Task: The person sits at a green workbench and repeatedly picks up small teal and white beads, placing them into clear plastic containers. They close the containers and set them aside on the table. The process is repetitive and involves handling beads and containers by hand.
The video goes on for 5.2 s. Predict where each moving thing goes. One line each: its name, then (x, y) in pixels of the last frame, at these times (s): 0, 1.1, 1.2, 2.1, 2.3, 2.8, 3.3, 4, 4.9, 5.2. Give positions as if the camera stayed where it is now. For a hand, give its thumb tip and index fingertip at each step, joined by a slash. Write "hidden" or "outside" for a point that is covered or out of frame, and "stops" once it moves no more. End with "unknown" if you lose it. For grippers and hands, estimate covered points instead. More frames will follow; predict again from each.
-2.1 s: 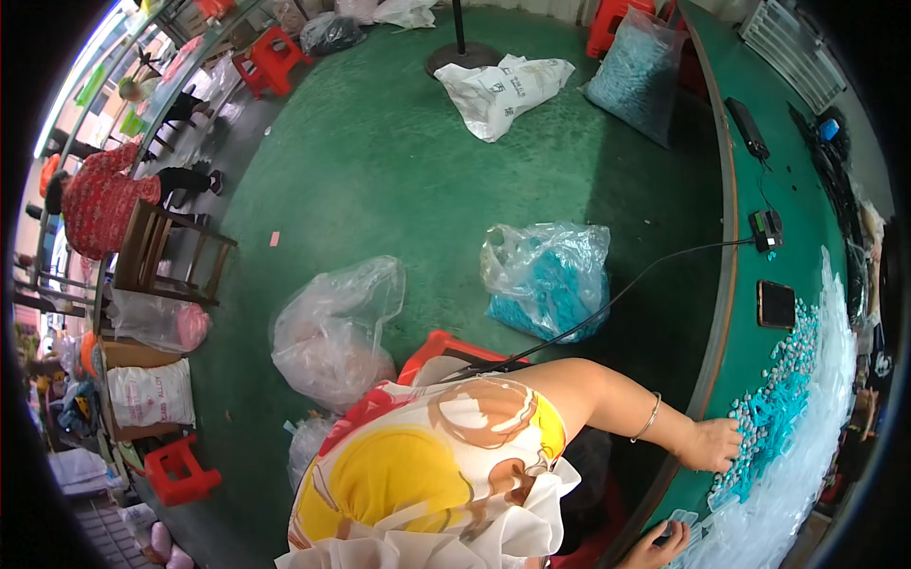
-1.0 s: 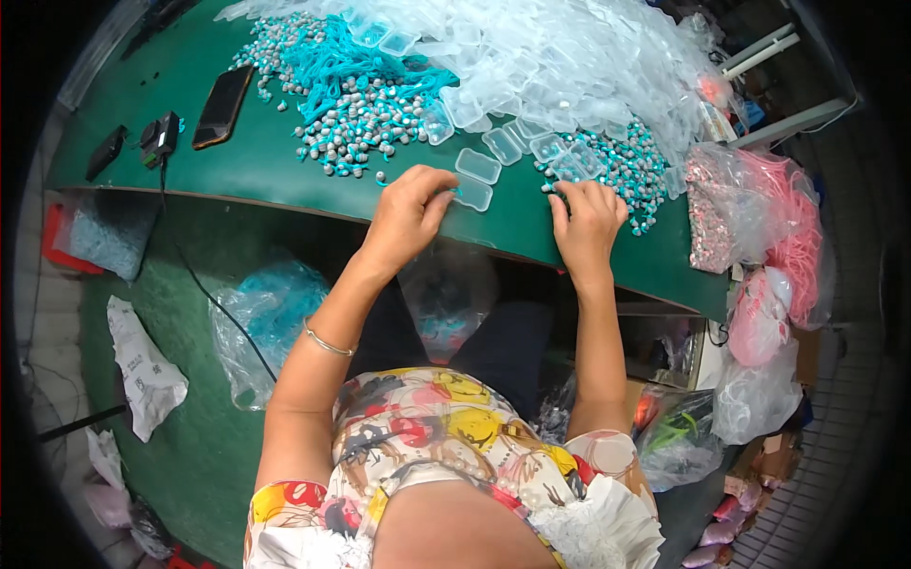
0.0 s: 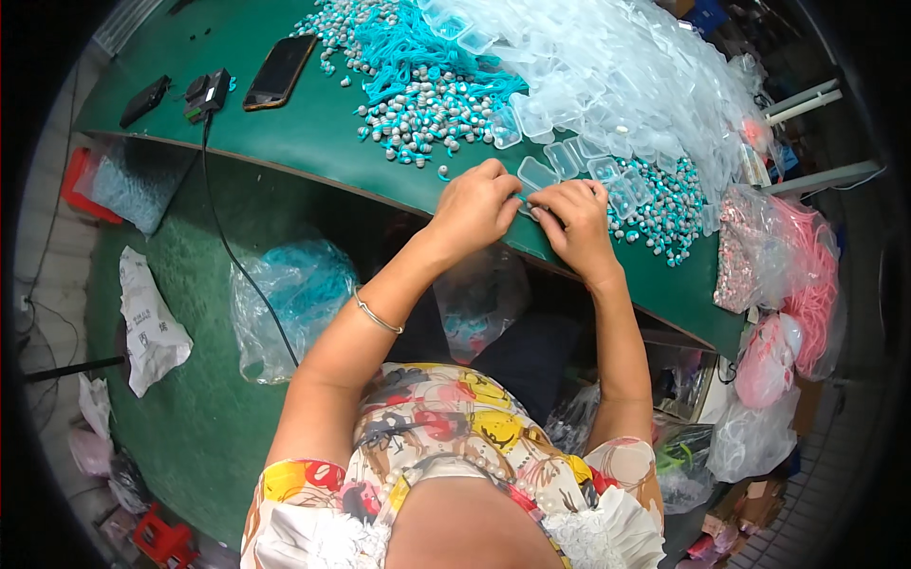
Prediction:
clear hinged plastic container: (505, 127) (505, 127) (505, 127) (505, 127) (505, 127) (520, 152) (489, 148) stops
teal cord bundle: hidden hidden hidden hidden hidden (522, 111) (528, 204) (536, 208) (537, 211) (545, 211)
left hand: (515, 202)/(518, 186) (521, 213)/(524, 180) (521, 214)/(525, 180) (522, 214)/(528, 179) (523, 214)/(526, 178) (524, 217)/(528, 182) (519, 228)/(523, 192) (521, 231)/(524, 194) (521, 230)/(527, 193) (520, 229)/(535, 200)
right hand: (536, 210)/(536, 201) (542, 208)/(543, 204) (542, 208)/(543, 204) (509, 88)/(503, 88) (513, 95)/(507, 90) (536, 126)/(535, 113) (547, 214)/(550, 205) (571, 198)/(565, 185) (573, 197)/(571, 191) (562, 215)/(564, 207)

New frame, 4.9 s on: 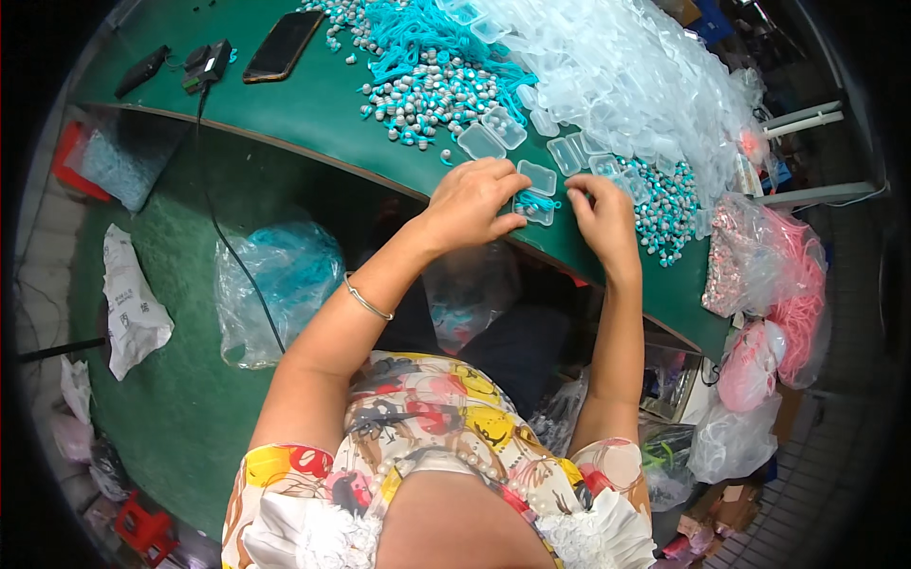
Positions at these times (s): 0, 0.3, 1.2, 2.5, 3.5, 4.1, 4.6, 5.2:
left hand: (519, 220)/(528, 184) (519, 219)/(536, 191) (518, 220)/(534, 201) (518, 219)/(536, 200) (520, 218)/(538, 192) (519, 217)/(535, 199) (519, 217)/(530, 198) (504, 221)/(523, 207)
right hand: (573, 191)/(570, 184) (560, 208)/(563, 201) (546, 214)/(556, 207) (564, 203)/(568, 200) (546, 199)/(548, 181) (554, 182)/(560, 168) (553, 210)/(559, 195) (546, 219)/(553, 201)

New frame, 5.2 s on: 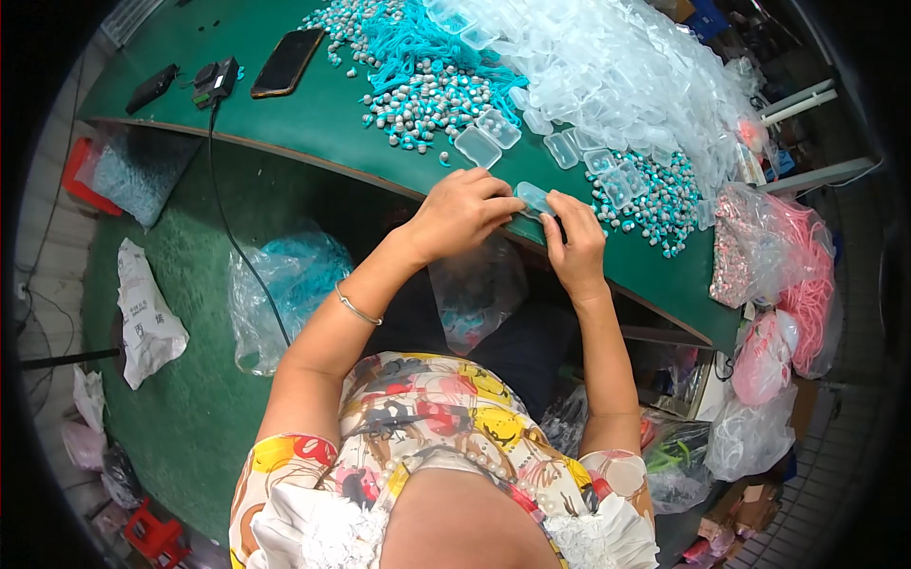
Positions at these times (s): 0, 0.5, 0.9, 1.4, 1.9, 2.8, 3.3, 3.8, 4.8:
clear hinged plastic container: (534, 201) (535, 202) (525, 213) (511, 288) hidden hidden hidden hidden hidden
clear hinged plastic container: (488, 138) (488, 138) (488, 138) (494, 136) (520, 195) (524, 197) (520, 197) stops
left hand: (504, 219)/(521, 204) (520, 209)/(529, 185) (512, 219)/(508, 203) (504, 296)/(501, 282) (446, 163)/(449, 149) (505, 204)/(506, 193) (507, 218)/(509, 194) (510, 225)/(514, 186) (507, 224)/(510, 185)
right hand: (545, 215)/(550, 197) (541, 217)/(548, 195) (527, 221)/(532, 204) (495, 150)/(507, 145) (545, 201)/(550, 196) (550, 217)/(551, 208) (531, 219)/(529, 209) (523, 82)/(505, 73) (532, 208)/(534, 198)

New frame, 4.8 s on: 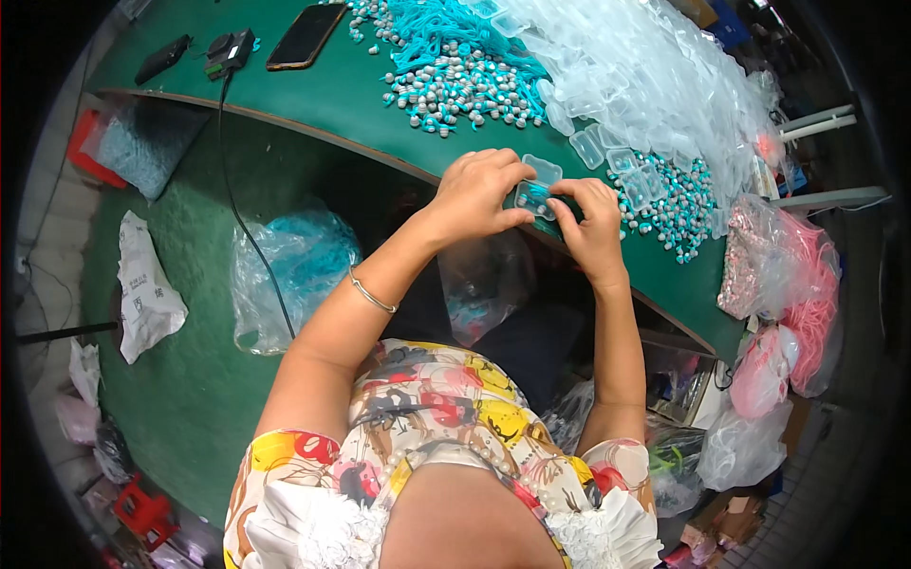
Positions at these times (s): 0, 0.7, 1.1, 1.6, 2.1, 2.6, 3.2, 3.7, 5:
clear hinged plastic container: (538, 186) (540, 189) (541, 191) (542, 198) (551, 249) hidden hidden hidden hidden
clear hinged plastic container: hidden hidden hidden hidden hidden (575, 145) (560, 185) (556, 187) (566, 189)
clear hinged plastic container: hidden hidden hidden hidden hidden (571, 143) (559, 185) (554, 187) (528, 167)
left hand: (525, 217)/(531, 177) (528, 216)/(531, 178) (529, 217)/(539, 159) (534, 207)/(535, 182) (542, 260)/(534, 240) (553, 168)/(536, 131) (569, 176)/(571, 151) (561, 176)/(567, 160) (529, 134)/(524, 119)
right hand: (552, 202)/(555, 192) (568, 188)/(566, 180) (555, 184)/(562, 162) (547, 210)/(550, 185) (559, 133)/(568, 117) (569, 157)/(581, 139) (541, 224)/(565, 145) (533, 230)/(568, 150) (569, 211)/(577, 200)

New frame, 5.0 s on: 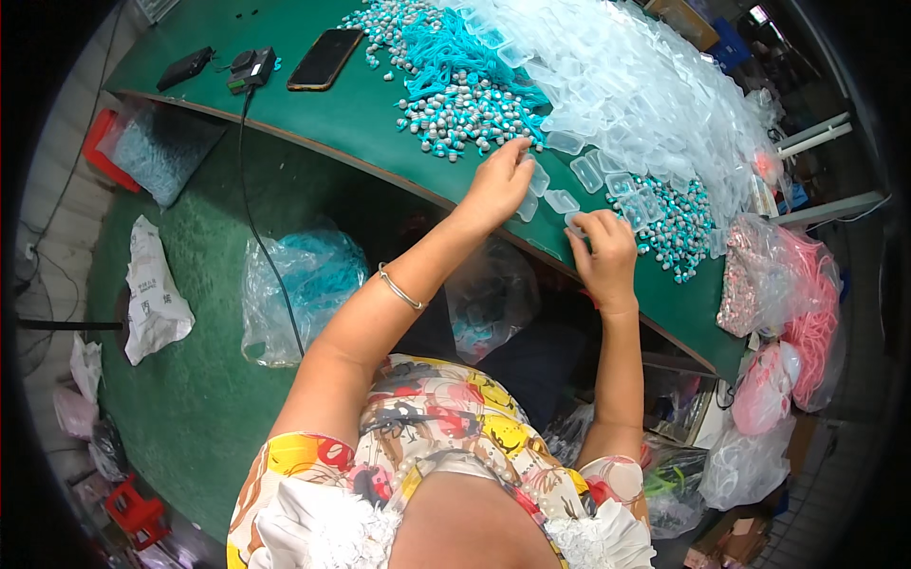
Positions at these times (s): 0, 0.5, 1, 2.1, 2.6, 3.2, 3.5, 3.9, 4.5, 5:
teal cord bundle: hidden hidden hidden hidden hidden hidden (543, 116) (547, 124) (563, 218) (558, 220)
left hand: (532, 160)/(528, 145) (506, 128)/(511, 117) (494, 153)/(497, 145) (561, 237)/(561, 229) (558, 236)/(555, 226) (555, 249)/(559, 220) (558, 251)/(560, 222) (557, 249)/(560, 219) (546, 244)/(553, 205) (545, 244)/(552, 205)
right hand: (569, 233)/(577, 222) (555, 233)/(568, 221) (615, 248)/(617, 243) (582, 233)/(585, 223) (574, 236)/(578, 231) (544, 113)/(537, 107) (548, 132)/(548, 135) (556, 135)/(561, 130) (580, 232)/(583, 223) (579, 233)/(572, 223)

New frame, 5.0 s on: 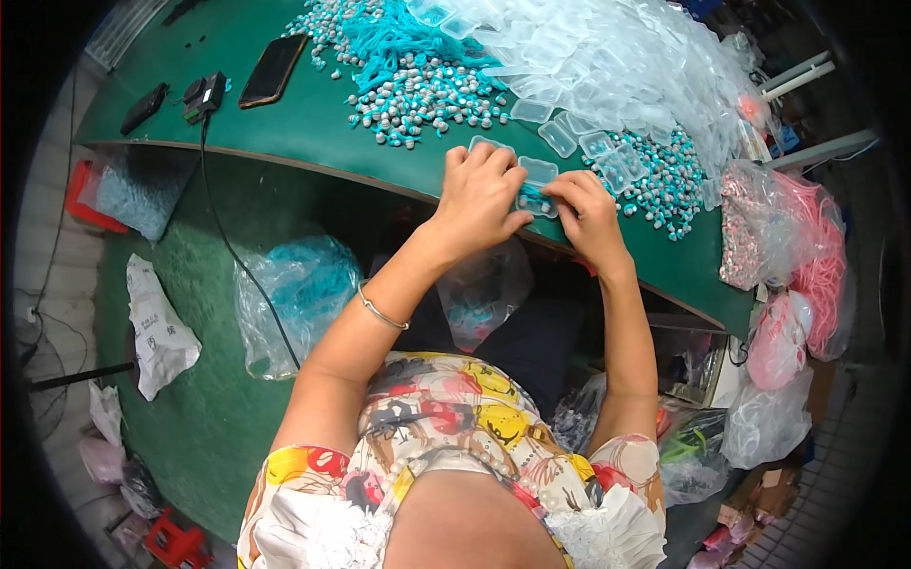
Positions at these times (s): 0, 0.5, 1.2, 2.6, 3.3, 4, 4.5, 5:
clear hinged plastic container: (537, 188) (541, 188) (542, 195) (539, 200) (536, 204) (536, 241) (508, 244) hidden
left hand: (523, 218)/(524, 176) (524, 216)/(527, 181) (523, 218)/(517, 178) (515, 233)/(522, 198) (503, 240)/(513, 201) (521, 247)/(522, 228) (500, 250)/(495, 234) (500, 288)/(502, 280)
right hand: (558, 201)/(548, 192) (561, 173)/(557, 160) (550, 200)/(563, 177) (551, 203)/(560, 186) (540, 228)/(546, 213) (535, 248)/(543, 230) (516, 251)/(518, 232) (490, 180)/(495, 155)

